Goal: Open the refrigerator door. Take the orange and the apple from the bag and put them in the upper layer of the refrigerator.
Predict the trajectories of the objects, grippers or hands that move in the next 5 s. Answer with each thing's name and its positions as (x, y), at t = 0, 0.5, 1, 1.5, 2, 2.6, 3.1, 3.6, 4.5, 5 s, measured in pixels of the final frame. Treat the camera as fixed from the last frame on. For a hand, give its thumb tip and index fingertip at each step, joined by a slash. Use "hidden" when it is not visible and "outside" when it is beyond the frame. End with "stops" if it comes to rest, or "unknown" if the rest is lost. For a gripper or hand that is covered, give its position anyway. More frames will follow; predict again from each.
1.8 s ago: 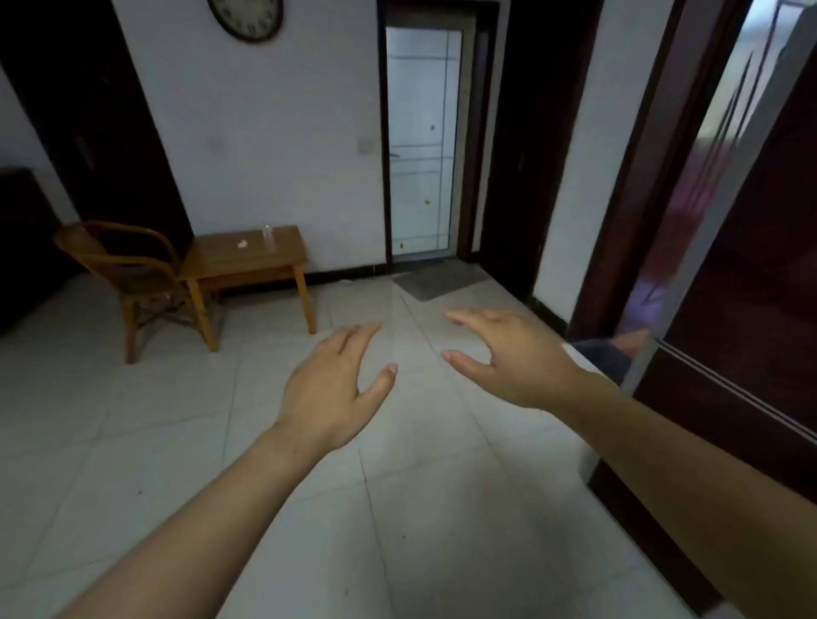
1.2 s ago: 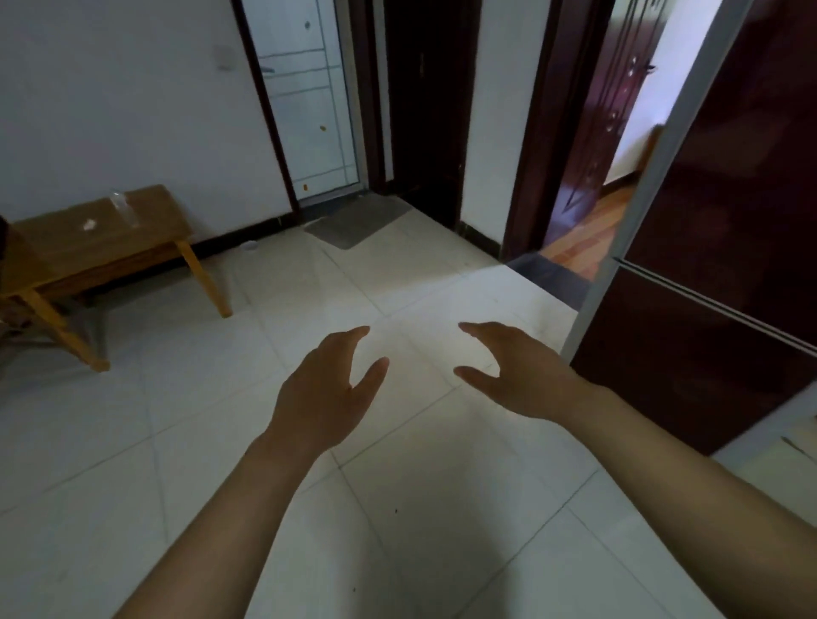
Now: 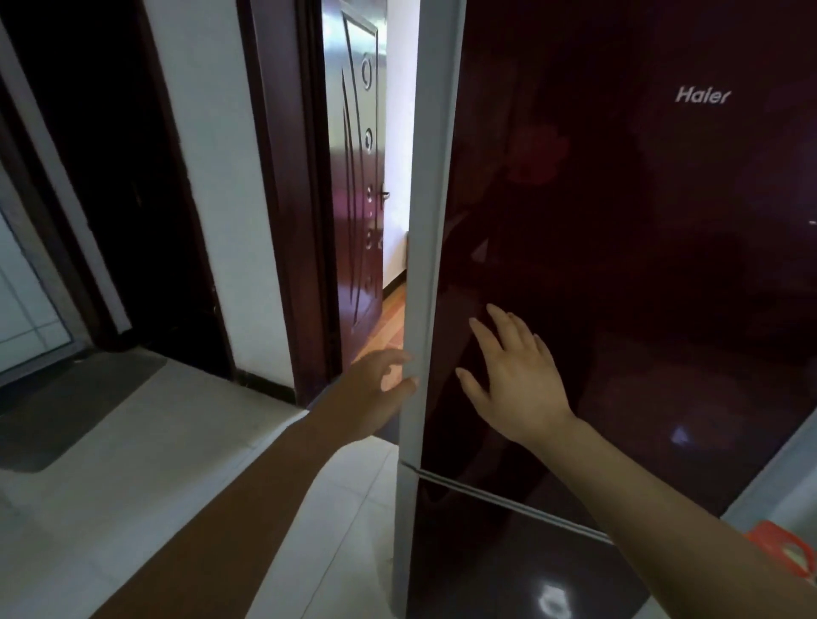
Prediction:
dark red upper refrigerator door: (613, 249) (592, 245) (593, 254) (629, 246) (707, 328) outside outside outside outside outside
left hand: (419, 378)/(416, 356) (421, 286)/(423, 251) (422, 307)/(419, 259) (417, 360)/(405, 293) (433, 545)/(422, 456) unknown
right hand: (459, 370)/(476, 319) (448, 314)/(476, 264) (450, 320)/(475, 268) (463, 370)/(501, 305) (523, 541)/(572, 436) unknown

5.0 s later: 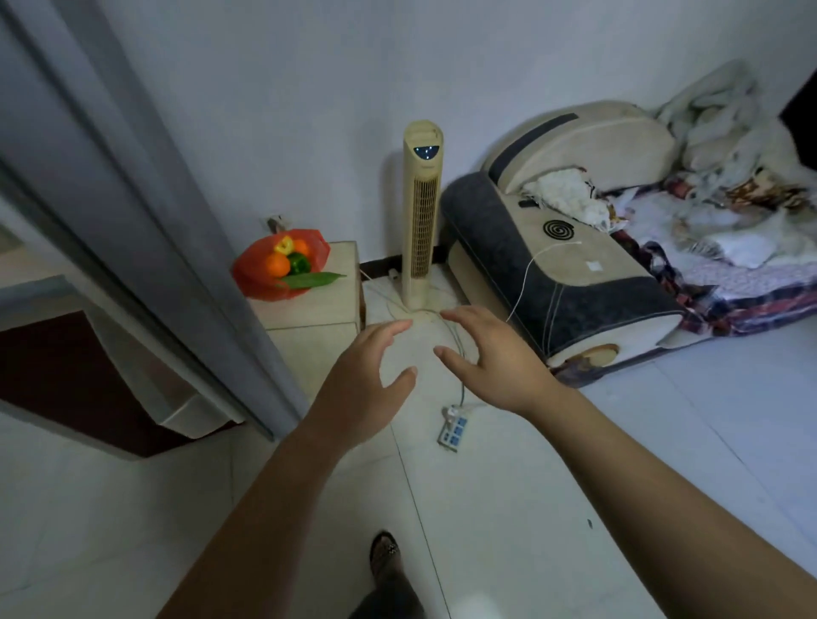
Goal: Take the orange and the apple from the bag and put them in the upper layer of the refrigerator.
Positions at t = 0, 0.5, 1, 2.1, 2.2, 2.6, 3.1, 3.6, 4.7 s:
left hand: (412, 365)/(412, 317) (423, 281)/(412, 280) (424, 215)/(409, 213) (278, 214)/(274, 217) (275, 218)/(270, 220) (278, 239)/(270, 236) (290, 257)/(280, 253) (287, 261)/(266, 253) (294, 252)/(271, 254)
right hand: (433, 345)/(438, 305) (444, 261)/(441, 248) (439, 219)/(428, 216) (301, 215)/(292, 212) (298, 219)/(287, 216) (299, 242)/(289, 238) (306, 265)/(297, 256) (312, 268)/(304, 257) (299, 240)/(292, 232)

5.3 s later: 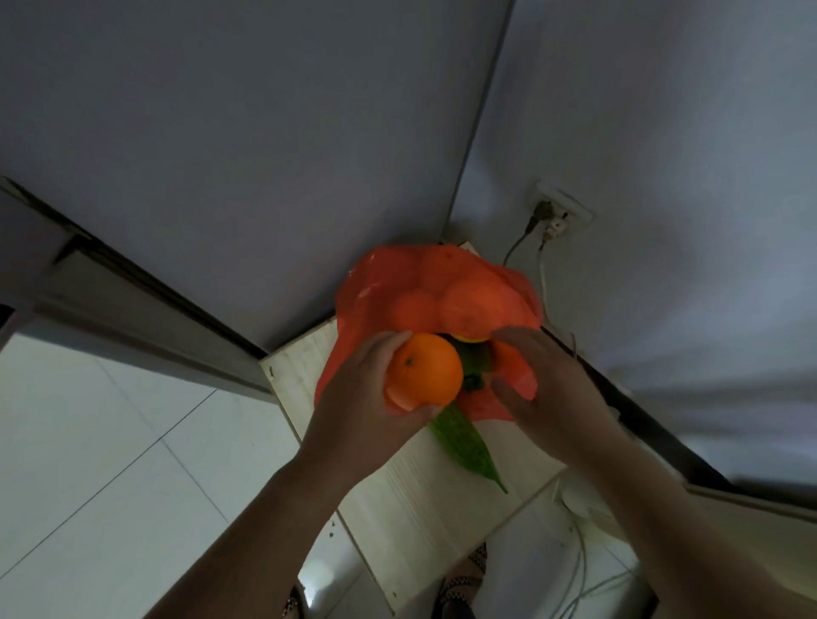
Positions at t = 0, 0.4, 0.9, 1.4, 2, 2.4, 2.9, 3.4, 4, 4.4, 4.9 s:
orange: (425, 371) (426, 361) (405, 311) (393, 313) (385, 308) (373, 342) hidden hidden hidden hidden hidden
yellow apple: (472, 314) (472, 314) (458, 305) (457, 307) (472, 311) (554, 337) hidden hidden hidden hidden hidden
left hand: (447, 409)/(418, 324) (444, 400)/(425, 317) (424, 339)/(402, 269) (404, 337)/(389, 272) (401, 336)/(384, 259) (452, 435)/(353, 235) unknown
right hand: (487, 374)/(488, 327) (477, 341)/(468, 294) (463, 315)/(467, 264) (460, 344)/(459, 266) (453, 341)/(490, 261) (561, 432)/(582, 247) unknown

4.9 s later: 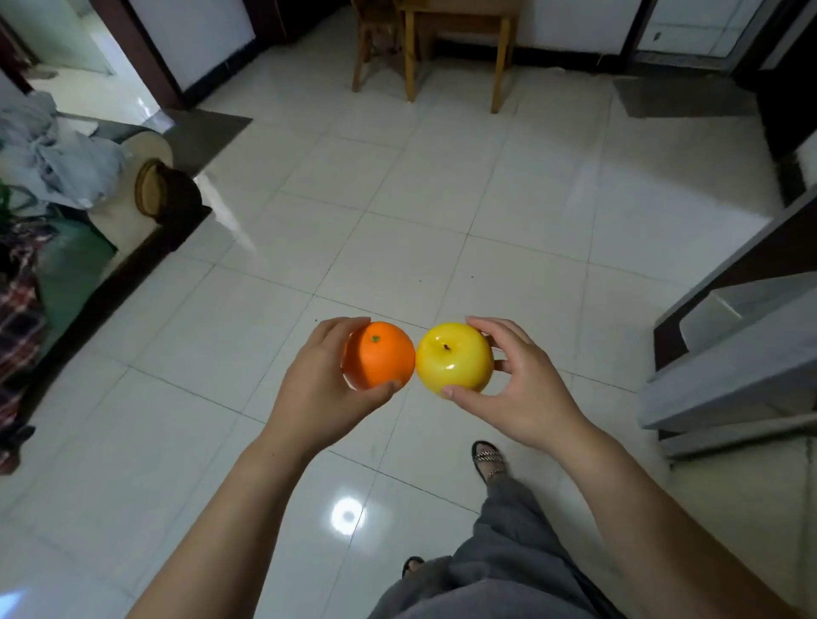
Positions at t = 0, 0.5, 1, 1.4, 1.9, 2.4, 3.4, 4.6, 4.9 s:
orange: (379, 357) (464, 200) (594, 103) (743, 70) outside outside outside outside outside
yellow apple: (454, 360) (525, 225) (650, 131) (759, 105) outside outside outside outside outside
left hand: (398, 386)/(370, 315) (478, 210)/(465, 168) (598, 101)/(607, 79) (731, 67)/(784, 28) outside outside outside outside outside
right hand: (443, 390)/(463, 320) (514, 234)/(539, 197) (628, 131)/(676, 112) (737, 100)/(802, 87) outside outside outside outside outside

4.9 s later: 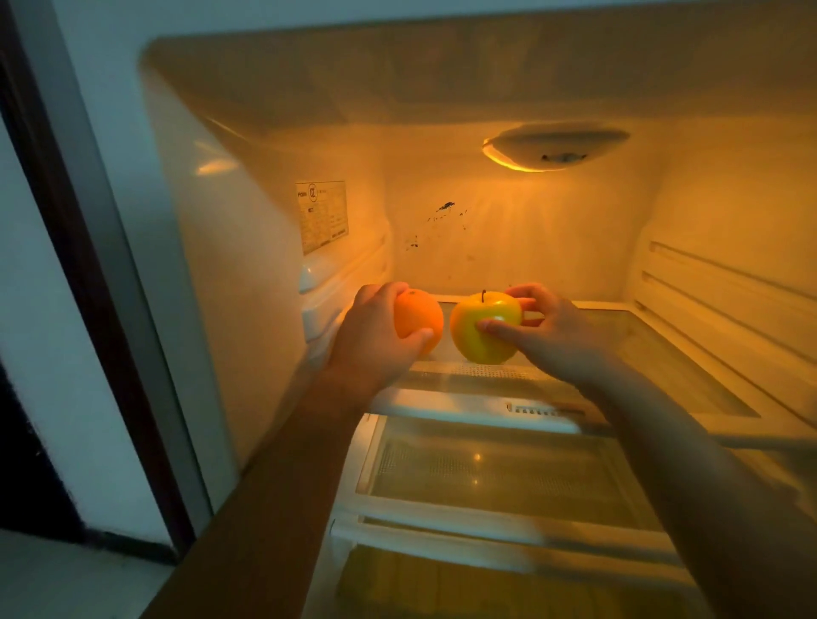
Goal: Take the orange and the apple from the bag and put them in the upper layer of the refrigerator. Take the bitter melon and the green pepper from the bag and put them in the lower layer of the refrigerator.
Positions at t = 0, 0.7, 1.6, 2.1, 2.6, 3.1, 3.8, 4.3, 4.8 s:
orange: (414, 320) (428, 298) (420, 296) (418, 296) (418, 298) (418, 298) hidden hidden hidden
yellow apple: (486, 327) (483, 304) (475, 301) (475, 297) (477, 303) (477, 303) hidden hidden hidden
left hand: (430, 329)/(407, 280) (441, 314)/(424, 271) (431, 316)/(412, 263) (420, 304)/(409, 261) (447, 291)/(429, 245) (441, 527)/(459, 457) unknown
right hand: (478, 319)/(499, 291) (475, 298)/(495, 277) (467, 300)/(489, 264) (468, 305)/(493, 268) (477, 297)/(509, 255) (522, 519)/(554, 462) unknown

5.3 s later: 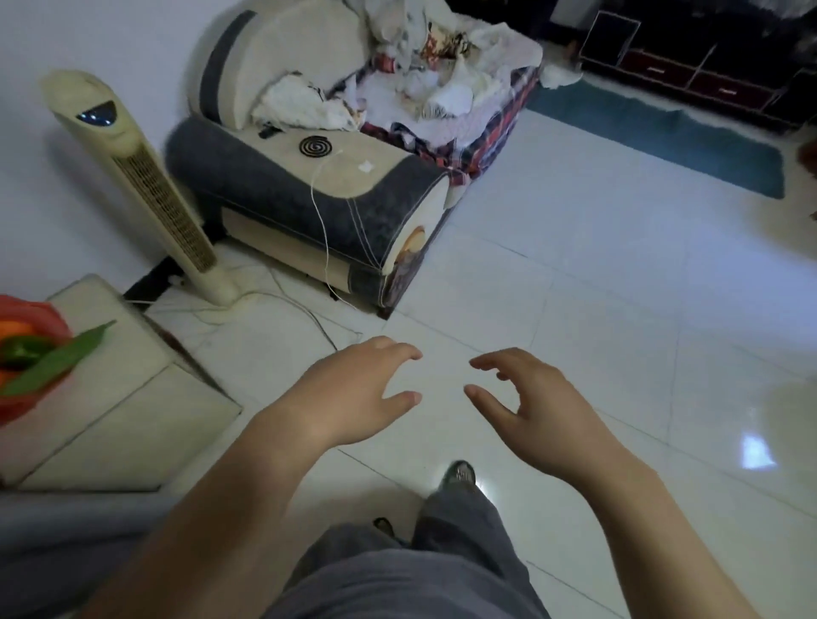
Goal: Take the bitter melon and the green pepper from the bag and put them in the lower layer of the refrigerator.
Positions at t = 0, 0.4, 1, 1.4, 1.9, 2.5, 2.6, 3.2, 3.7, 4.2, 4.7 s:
green bitter melon: (54, 362) (54, 362) (54, 362) (54, 362) (54, 362) (54, 362) (54, 362) (55, 363) (45, 356) outside outside
left hand: (426, 386)/(426, 342) (278, 269)/(259, 252) (103, 213)/(78, 209) outside outside (17, 366)/(3, 362) (23, 361)/(11, 356) (73, 370)/(54, 355) (52, 368)/(23, 355) outside outside
right hand: (465, 385)/(464, 358) (322, 216)/(309, 209) (120, 184)/(105, 184) outside outside (36, 349)/(20, 348) (46, 344)/(33, 344) (103, 329)/(86, 325) (100, 302)/(83, 298) (57, 315)/(45, 314) (32, 362)/(5, 351)

